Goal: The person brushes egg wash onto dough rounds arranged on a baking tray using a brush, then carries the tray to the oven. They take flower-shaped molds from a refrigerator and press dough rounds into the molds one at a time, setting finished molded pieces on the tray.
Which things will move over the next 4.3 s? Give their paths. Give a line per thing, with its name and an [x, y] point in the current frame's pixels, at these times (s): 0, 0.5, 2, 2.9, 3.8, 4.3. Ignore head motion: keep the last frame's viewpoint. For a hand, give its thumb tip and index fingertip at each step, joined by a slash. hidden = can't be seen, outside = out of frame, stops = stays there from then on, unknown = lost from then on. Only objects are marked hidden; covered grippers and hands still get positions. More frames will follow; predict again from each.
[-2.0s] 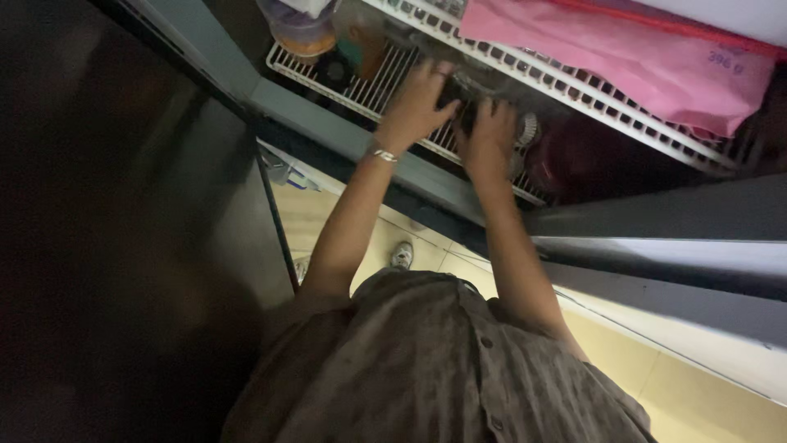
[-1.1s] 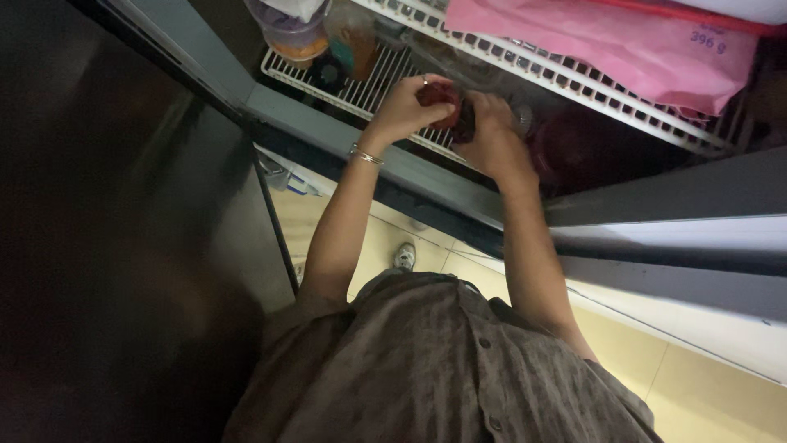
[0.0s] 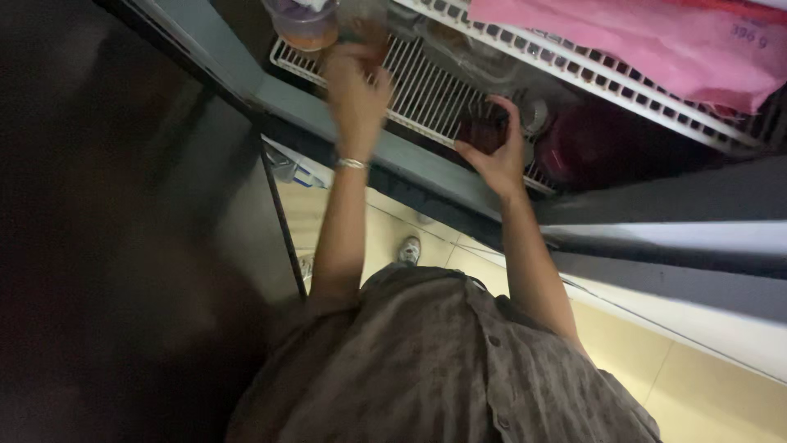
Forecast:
red fluted flower mold: [348, 62] [361, 83] [509, 103] [437, 116] hidden hidden
red fluted flower mold with black inside: [483, 126] [475, 150] [484, 220] [516, 284] [742, 438] outside
red fluted flower mold with black inside: [482, 135] [473, 160] hidden hidden hidden outside
small silver tart tin: [534, 114] [534, 114] [525, 113] [452, 124] hidden hidden
left hand: [384, 63]/[369, 51] [378, 89]/[370, 84] [522, 92]/[516, 76] [447, 105]/[432, 86] unknown
right hand: [455, 144]/[488, 97] [448, 168]/[484, 125] [457, 229]/[500, 197] [484, 286]/[536, 268] [701, 426]/[777, 429] outside

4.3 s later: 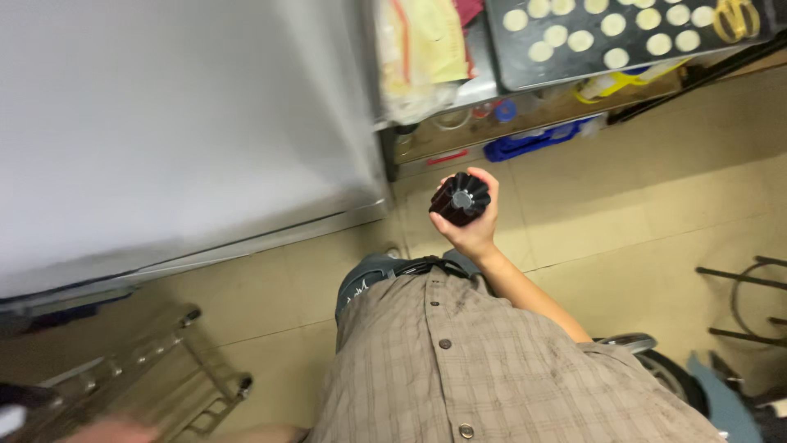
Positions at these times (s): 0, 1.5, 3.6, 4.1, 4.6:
red fluted flower mold with black inside: [461, 198] outside hidden hidden hidden
pale dough round: hidden outside [561, 9] outside outside
right hand: [431, 218]/[469, 173] outside [564, 1]/outside outside outside

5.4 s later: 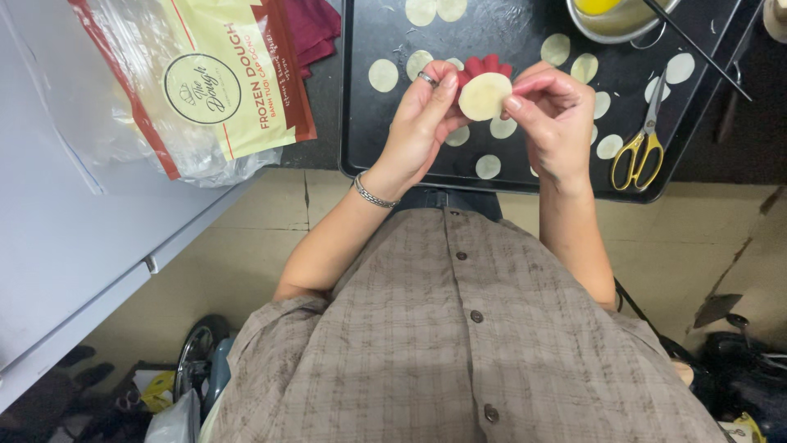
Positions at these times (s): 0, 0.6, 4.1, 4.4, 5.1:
red fluted flower mold: [484, 71] [483, 92] [396, 108] [402, 104] [407, 118]
pale dough round: [484, 96] [490, 115] [406, 128] [410, 124] [404, 122]
left hand: [447, 76]/[459, 78] [458, 95]/[463, 96] [402, 129]/[395, 91] [388, 125]/[397, 90] [380, 120]/[400, 98]
right hand: [504, 99]/[515, 91] [485, 113]/[509, 80] unknown

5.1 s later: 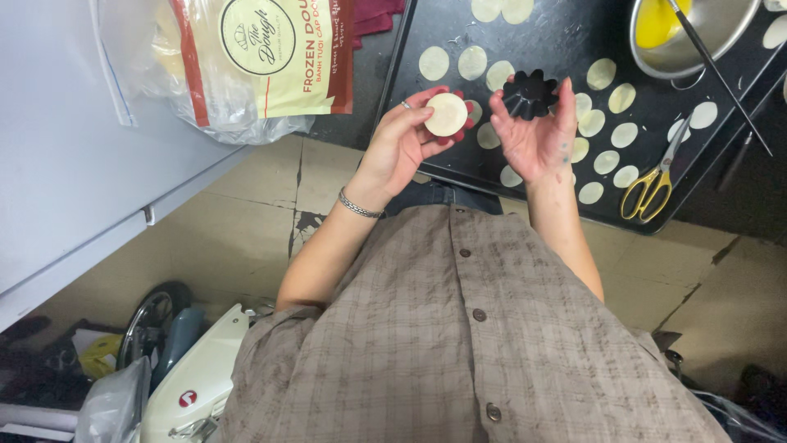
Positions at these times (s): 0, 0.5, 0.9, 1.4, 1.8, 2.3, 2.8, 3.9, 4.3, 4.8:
red fluted flower mold: [450, 111] [452, 114] [460, 118] [460, 120] [457, 122] [455, 131] [468, 182] hidden hidden hidden
red fluted flower mold with black inside: [530, 95] [523, 113] [492, 152] [474, 146] [469, 148] [466, 148] [468, 189] [429, 105] [425, 80] [458, 64]
pale dough round: [445, 114] [450, 121] [465, 135] [459, 132] hidden hidden hidden hidden hidden hidden
pale dough round: [516, 9] [516, 9] [516, 9] [516, 9] [516, 9] [516, 9] [516, 9] outside [514, 12] [461, 84]
left hand: [424, 108]/[445, 89] [422, 111]/[444, 93] [432, 122]/[456, 97] [436, 128]/[463, 102] [436, 128]/[465, 105] [458, 156]/[468, 110] [468, 214]/[455, 188] [431, 113]/[427, 87] [413, 78]/[419, 61] [432, 72]/[449, 53]
right hand: [573, 82]/[518, 80] [555, 109]/[516, 90] [471, 169]/[501, 126] [459, 163]/[487, 121] [456, 166]/[481, 124] [452, 162]/[474, 119] [473, 202]/[494, 180] outside [516, 20]/[522, 14] [481, 74]/[486, 77]

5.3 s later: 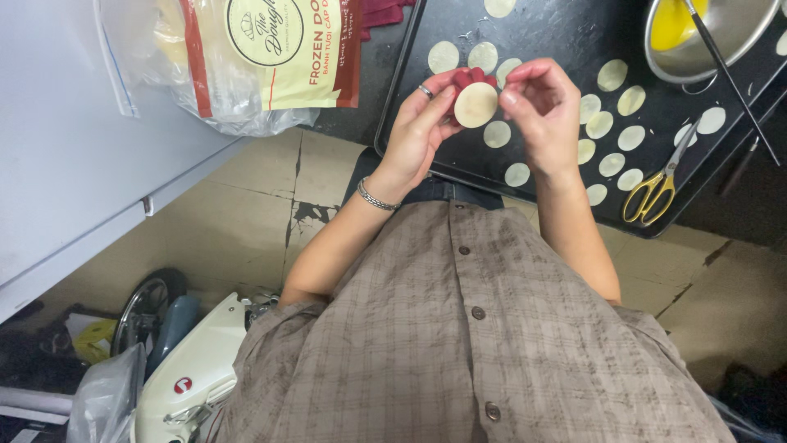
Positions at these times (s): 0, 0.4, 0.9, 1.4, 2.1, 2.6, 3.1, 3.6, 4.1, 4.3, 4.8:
red fluted flower mold with black inside: [472, 84] [473, 98] [471, 101] [472, 103] [457, 99] [447, 101] [453, 98] [448, 95] [452, 94] stops
red fluted flower mold with black inside: hidden hidden hidden hidden hidden hidden hidden [541, 60] [530, 94] [485, 124] [474, 119]
pale dough round: [476, 105] [478, 118] [476, 123] [475, 127] [457, 116] [446, 117] [453, 115] [450, 115] [457, 113] stops
left hand: [447, 90]/[465, 72] [456, 103]/[471, 86] [449, 107]/[467, 93] [448, 107]/[469, 94] [441, 108]/[455, 88] [439, 114]/[445, 90] [431, 105]/[447, 84] [448, 116]/[449, 83] [427, 102]/[447, 81] [424, 101]/[450, 81] [430, 103]/[456, 82]
right hand: [496, 95]/[508, 80] [484, 106]/[495, 89] [469, 135]/[491, 96] [481, 135]/[492, 99] unknown

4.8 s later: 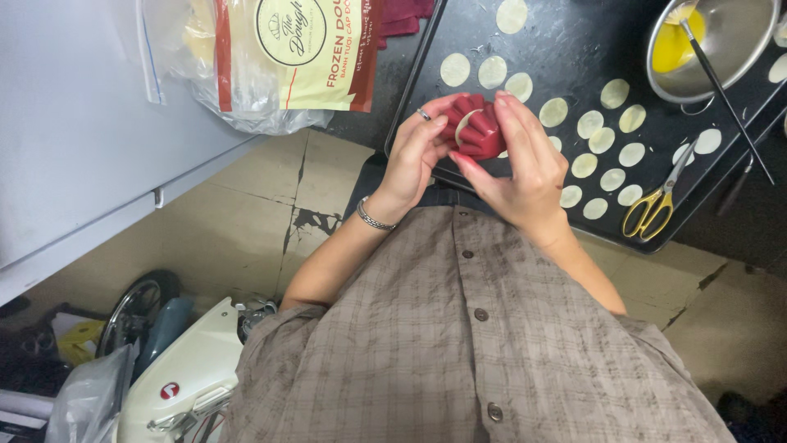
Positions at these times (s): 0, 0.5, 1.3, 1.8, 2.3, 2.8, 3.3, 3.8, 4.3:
red fluted flower mold with black inside: [462, 113] [462, 117] [479, 175] hidden hidden hidden hidden hidden hidden
red fluted flower mold with black inside: [481, 133] [474, 128] [486, 181] [479, 219] [426, 120] [422, 102] [447, 89] [464, 88] [469, 93]
pale dough round: [512, 15] [512, 15] [512, 15] [512, 15] [512, 15] [515, 17] [459, 116] [462, 119] [466, 124]
left hand: [438, 117]/[463, 98] [442, 120]/[467, 94] [472, 206]/[476, 165] [469, 235]/[467, 212] [435, 142]/[426, 121] [429, 119]/[420, 104] [425, 93]/[438, 88] [434, 100]/[449, 94] [443, 105]/[457, 106]
right hand: [459, 153]/[497, 98] [453, 146]/[498, 95] [474, 203]/[499, 171] [480, 227]/[491, 210] [492, 60]/[506, 22] [505, 22]/[528, 9] [484, 105]/[483, 100] [484, 107]/[494, 101] [477, 110]/[496, 88]

